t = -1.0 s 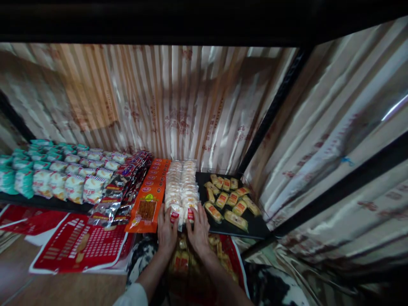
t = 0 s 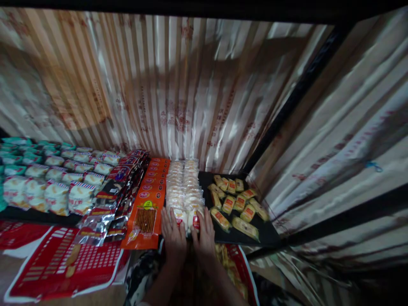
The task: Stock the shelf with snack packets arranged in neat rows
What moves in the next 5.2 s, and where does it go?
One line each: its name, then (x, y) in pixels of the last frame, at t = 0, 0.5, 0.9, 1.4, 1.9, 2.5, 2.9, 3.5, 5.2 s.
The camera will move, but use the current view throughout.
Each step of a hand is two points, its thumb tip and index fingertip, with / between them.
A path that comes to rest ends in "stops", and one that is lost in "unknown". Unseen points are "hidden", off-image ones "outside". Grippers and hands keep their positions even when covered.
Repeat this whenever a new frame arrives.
left hand: (180, 223)/(170, 210) (181, 222)/(173, 207) (181, 222)/(173, 208) (182, 224)/(178, 210) (175, 222)/(173, 209) (171, 170)/(171, 167) (172, 164)/(171, 162) (172, 163)/(173, 163) unknown
right hand: (194, 226)/(197, 213) (194, 222)/(200, 208) (194, 222)/(200, 208) (200, 231)/(199, 216) (210, 222)/(207, 210) (193, 162)/(190, 164) (183, 160)/(180, 161) (183, 161)/(180, 160) (183, 164)/(183, 166)

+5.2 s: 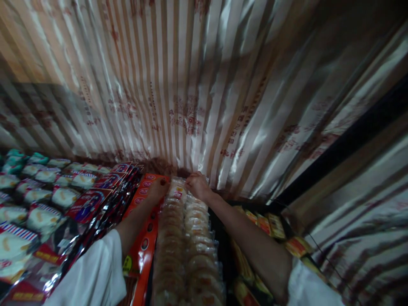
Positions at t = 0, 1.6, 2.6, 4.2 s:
row of clear-wrapped white rice cracker packets: (171, 238) (170, 242) (171, 244) (171, 246)
right hand: (185, 185)/(185, 187) (179, 196)/(180, 196) (181, 202)/(181, 202) (178, 208)/(177, 207)

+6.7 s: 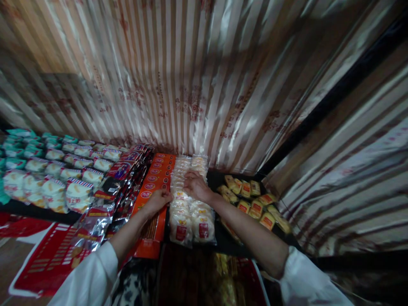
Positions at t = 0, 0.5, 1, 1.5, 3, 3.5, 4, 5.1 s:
left hand: (175, 197)/(171, 199) (173, 191)/(172, 193) (174, 203)/(170, 206) (171, 199)/(169, 202) (181, 202)/(183, 194) (194, 159)/(198, 159) stops
right hand: (184, 190)/(184, 190) (183, 194)/(183, 192) (183, 193)/(183, 193) (183, 199)/(184, 199) (213, 165)/(209, 163) (206, 157)/(205, 158) (210, 157)/(207, 157) (209, 158)/(208, 160)

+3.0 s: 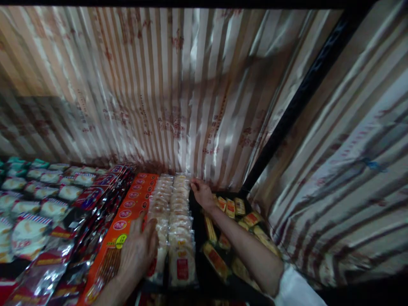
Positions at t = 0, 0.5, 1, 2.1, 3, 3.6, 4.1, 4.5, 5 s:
left hand: (154, 231)/(157, 220) (174, 178)/(178, 178) (175, 176)/(177, 176) (177, 175)/(178, 176) (177, 176)/(177, 174) (175, 179)/(176, 179) (175, 182)/(176, 183) (175, 181)/(175, 183) (178, 186)/(177, 183)
right hand: (193, 184)/(189, 181) (189, 175)/(187, 176) (192, 175)/(190, 174) (191, 175)/(190, 177) (190, 179)/(190, 182) (187, 186)/(189, 188) (189, 182)/(190, 184) (186, 189)/(187, 193) (187, 185)/(187, 188)

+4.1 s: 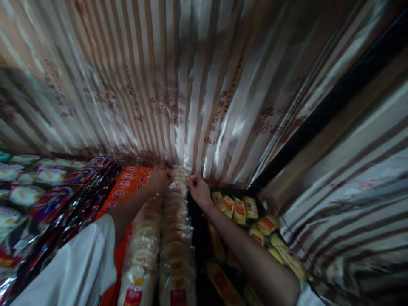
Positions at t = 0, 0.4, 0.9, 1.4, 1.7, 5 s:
right hand: (188, 178)/(189, 181) (183, 188)/(186, 192) (186, 182)/(186, 186) (181, 197)/(182, 202) (187, 191)/(186, 194) (184, 216)/(183, 218)

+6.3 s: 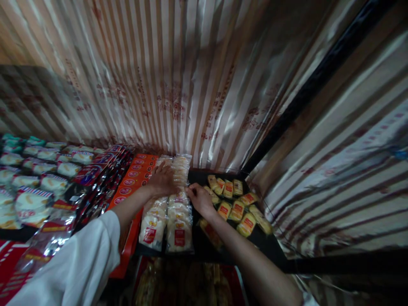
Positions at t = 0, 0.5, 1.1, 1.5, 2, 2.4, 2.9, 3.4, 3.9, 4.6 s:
row of clear-wrapped white rice cracker packets: (157, 201) (157, 201) (157, 201) (157, 201) (157, 201) (157, 201) (157, 201) (158, 194) stops
left hand: (178, 191)/(175, 172) (179, 192)/(174, 173) (176, 198)/(174, 177) (178, 200)/(173, 181) (177, 207)/(175, 183) (175, 201)/(175, 184) (188, 240)/(194, 228) (185, 229)/(181, 211) (178, 228)/(169, 205) (176, 227)/(168, 205)
right hand: (188, 189)/(188, 192) (189, 196)/(188, 199) (186, 204)/(188, 207) (188, 202)/(187, 205) (186, 219)/(190, 221) (189, 212)/(189, 217) (190, 209)/(193, 213) (191, 154)/(190, 154) (185, 156)/(182, 158) (185, 159)/(185, 161)

